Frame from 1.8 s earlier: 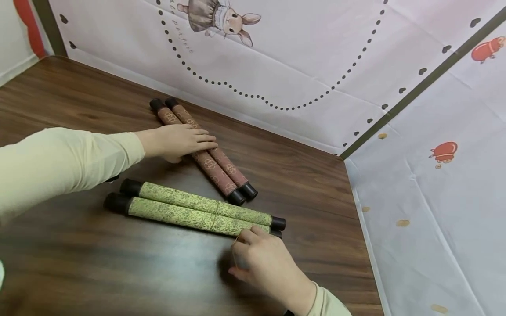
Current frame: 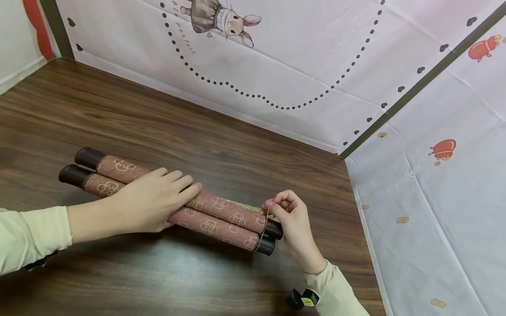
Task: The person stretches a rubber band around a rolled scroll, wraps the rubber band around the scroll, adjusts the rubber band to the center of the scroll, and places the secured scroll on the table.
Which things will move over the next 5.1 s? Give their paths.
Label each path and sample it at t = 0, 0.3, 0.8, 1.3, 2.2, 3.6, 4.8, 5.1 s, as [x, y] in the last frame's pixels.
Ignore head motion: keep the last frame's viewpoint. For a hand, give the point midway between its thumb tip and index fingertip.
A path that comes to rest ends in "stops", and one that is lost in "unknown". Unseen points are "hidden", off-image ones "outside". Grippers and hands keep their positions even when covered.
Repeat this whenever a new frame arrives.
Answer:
reddish-brown patterned scroll: [172, 202] [166, 198] [164, 198] [171, 213] [162, 206] [162, 211] [171, 231] [169, 227]
thin yellow rubber band: [263, 230] [260, 225] [255, 224] [255, 249] [254, 229] [264, 244] [254, 256] [251, 247]
left hand: [178, 203] [173, 202] [172, 203] [169, 215] [169, 209] [166, 214] [166, 229] [165, 227]
right hand: [261, 202] [269, 203] [249, 223] [257, 222] [237, 216] [265, 222] [255, 215] [245, 208]

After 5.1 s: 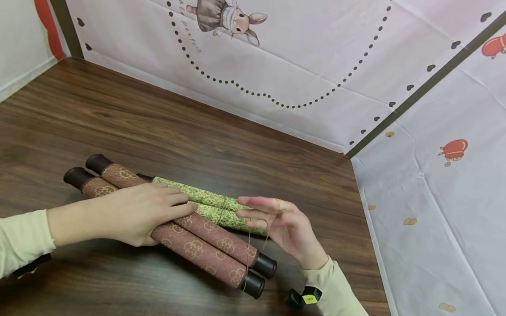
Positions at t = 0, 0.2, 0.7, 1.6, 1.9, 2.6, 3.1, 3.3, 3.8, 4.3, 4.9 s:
reddish-brown patterned scroll: [174, 224] [168, 218] [157, 200] [160, 203] [161, 206] [171, 220] [163, 210] [162, 208] [166, 208] [164, 199] [159, 198]
thin yellow rubber band: [255, 246] [257, 241] [259, 226] [263, 236] [260, 237] [262, 255] [263, 244] [265, 241] [248, 249] [257, 222] [259, 218]
left hand: [170, 224] [169, 219] [168, 205] [165, 202] [165, 205] [171, 220] [170, 212] [169, 211] [173, 209] [174, 203] [175, 200]
right hand: [249, 206] [240, 213] [241, 211] [250, 210] [261, 216] [263, 227] [252, 213] [251, 209] [229, 228] [252, 211] [256, 216]

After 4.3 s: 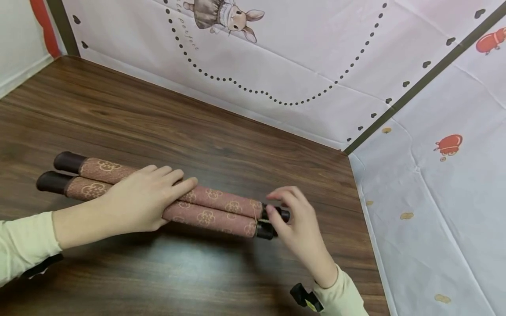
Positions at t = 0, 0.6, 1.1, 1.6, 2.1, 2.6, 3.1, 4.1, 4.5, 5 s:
reddish-brown patterned scroll: [163, 197] [158, 196] [157, 187] [147, 180] [192, 203] [192, 205] [199, 209] [213, 215] [214, 214] [201, 187]
thin yellow rubber band: [256, 219] [258, 214] [255, 199] [241, 189] [268, 223] [261, 219] [256, 217] [236, 219] [235, 220] [226, 189]
left hand: [173, 201] [174, 197] [170, 189] [166, 181] [162, 195] [161, 196] [166, 199] [176, 206] [179, 207] [169, 183]
right hand: [251, 208] [254, 212] [242, 225] [232, 233] [249, 220] [247, 220] [243, 219] [217, 219] [212, 218] [246, 199]

